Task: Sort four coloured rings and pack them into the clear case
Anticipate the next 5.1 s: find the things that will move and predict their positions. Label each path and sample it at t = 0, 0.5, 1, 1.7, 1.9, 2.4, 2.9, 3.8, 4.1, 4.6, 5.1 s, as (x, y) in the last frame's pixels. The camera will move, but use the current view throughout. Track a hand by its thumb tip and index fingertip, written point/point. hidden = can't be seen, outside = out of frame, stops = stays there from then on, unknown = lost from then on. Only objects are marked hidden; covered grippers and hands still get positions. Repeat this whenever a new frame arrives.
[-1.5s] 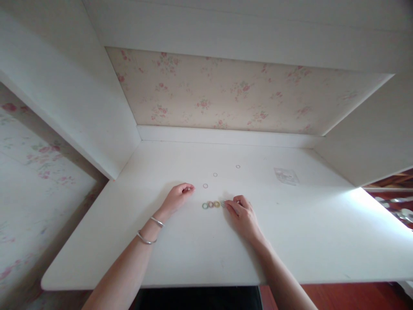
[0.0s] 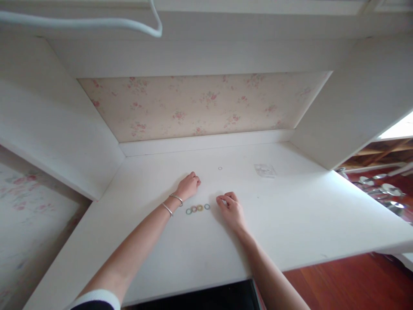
thin purple-grey ring: (220, 169) (220, 169) (220, 169) (220, 169) (220, 170) (210, 193) (205, 207) hidden hidden hidden hidden
thin purple-grey ring: (190, 192) (190, 192) (190, 192) (190, 192) (190, 192) (190, 192) (190, 192) (193, 196) (206, 202) (208, 207) hidden
left hand: (200, 182)/(200, 185) (206, 203)/(207, 206) (208, 204)/(207, 209) (178, 203)/(180, 204) (176, 201)/(179, 203) (176, 202)/(179, 204) (178, 203)/(180, 204) (192, 196)/(194, 200) (205, 203)/(206, 206) (208, 205)/(209, 208) (176, 194)/(178, 195)
right hand: (219, 199)/(216, 200) (219, 198)/(215, 200) (218, 199)/(216, 201) (221, 176)/(221, 171) (221, 172)/(220, 171) (211, 193)/(210, 193) (209, 208)/(207, 208) (218, 199)/(216, 199) (219, 199)/(216, 200) (219, 199)/(216, 200) (228, 188)/(227, 189)

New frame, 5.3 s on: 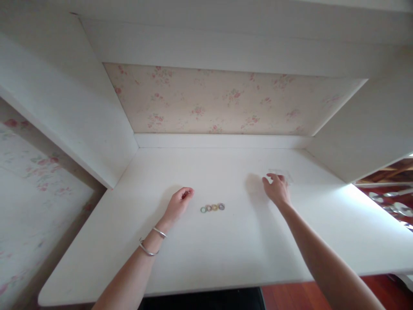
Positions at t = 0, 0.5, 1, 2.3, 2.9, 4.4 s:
clear plastic compartment case: (280, 177) (275, 175) (209, 187) (204, 190) (204, 190) (207, 196)
clear plastic case lid: (280, 175) (275, 173) (210, 185) (206, 188) (205, 188) (210, 193)
left hand: (193, 191)/(194, 194) (192, 191)/(194, 194) (216, 197)/(205, 176) (213, 199)/(204, 179) (211, 200)/(204, 180) (211, 206)/(208, 184)
right hand: (264, 178)/(267, 175) (272, 176)/(277, 173) (213, 190)/(214, 178) (212, 198)/(211, 184) (211, 199)/(209, 187) (211, 197)/(213, 182)

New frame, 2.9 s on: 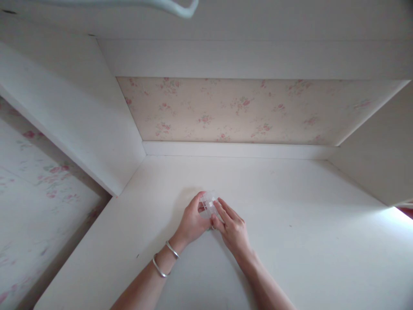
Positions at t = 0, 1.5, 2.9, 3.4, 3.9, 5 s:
clear plastic case lid: (209, 203) (214, 209) (252, 206) (249, 207) (244, 208) (244, 209)
left hand: (215, 218)/(208, 194) (215, 225)/(211, 200) (220, 211)/(213, 188) (215, 214)/(212, 190) (212, 217)/(212, 198) (207, 229)/(210, 231)
right hand: (215, 217)/(213, 202) (215, 214)/(218, 196) (259, 199)/(256, 196) (255, 201)/(250, 199) stops

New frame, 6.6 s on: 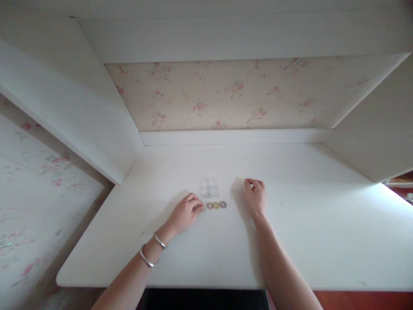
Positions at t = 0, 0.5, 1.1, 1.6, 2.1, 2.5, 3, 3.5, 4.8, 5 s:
green ring: (203, 208) (206, 192) stops
pink ring: (210, 206) (210, 206) (210, 206) (210, 206) (210, 206) (210, 206) (210, 206) (211, 205) (208, 195) (209, 195)
left hand: (204, 207)/(205, 209) (204, 190)/(207, 191) (190, 198)/(194, 200) (191, 200)/(195, 200) (192, 201)/(195, 202) (195, 203)/(199, 206) (211, 210)/(214, 209) (211, 206)/(213, 208) (208, 195)/(211, 195) (207, 199)/(210, 200)
right hand: (248, 182)/(245, 181) (210, 209)/(206, 209) (203, 212)/(202, 216) (208, 197)/(206, 199) (218, 186)/(216, 186) (230, 192)/(228, 191) (227, 193)/(222, 193) (226, 194)/(221, 194) (213, 208)/(212, 209) (213, 208)/(209, 207)

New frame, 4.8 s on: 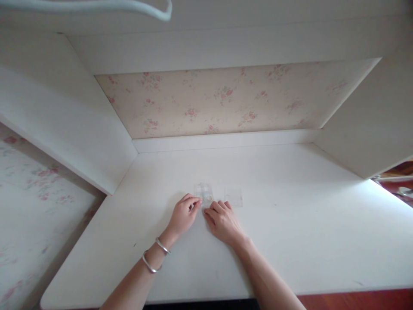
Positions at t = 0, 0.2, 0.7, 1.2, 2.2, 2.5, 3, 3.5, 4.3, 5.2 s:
left hand: (201, 201)/(205, 201) (199, 205)/(203, 206) (202, 214)/(206, 214) (202, 214)/(205, 216) (208, 196)/(210, 198) (202, 199)/(205, 200) (202, 217)/(205, 216) (202, 216)/(205, 219) (207, 195)/(210, 195) (206, 215)/(210, 214)
right hand: (207, 214)/(205, 215) (207, 214)/(203, 214) (212, 201)/(209, 200) (214, 200)/(211, 199) (206, 218)/(203, 218) (206, 216)/(204, 217) (215, 199)/(213, 197) (215, 198)/(213, 196) (209, 221)/(207, 224) (212, 197)/(210, 197)

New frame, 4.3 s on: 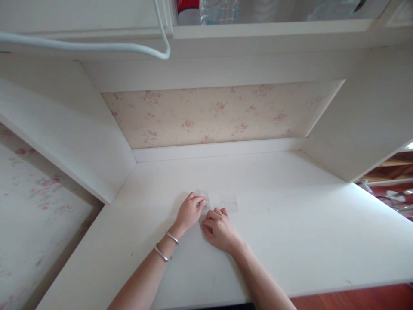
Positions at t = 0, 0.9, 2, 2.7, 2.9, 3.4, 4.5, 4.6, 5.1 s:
yellow ring: (207, 217) (207, 217) (205, 216) (194, 195) hidden hidden (197, 198) stops
left hand: (203, 200)/(206, 201) (203, 220)/(207, 219) (203, 213)/(206, 216) (193, 194)/(196, 197) (191, 199)/(194, 202) (197, 214)/(199, 219) (204, 221)/(207, 223) (203, 219)/(206, 222) (195, 197)/(197, 198)
right hand: (206, 226)/(204, 229) (208, 203)/(206, 203) (210, 212)/(208, 214) (207, 220)/(206, 224) (206, 219)/(204, 222) (200, 201)/(199, 202) (216, 201)/(213, 203) (216, 202)/(212, 204) (207, 223)/(205, 225)

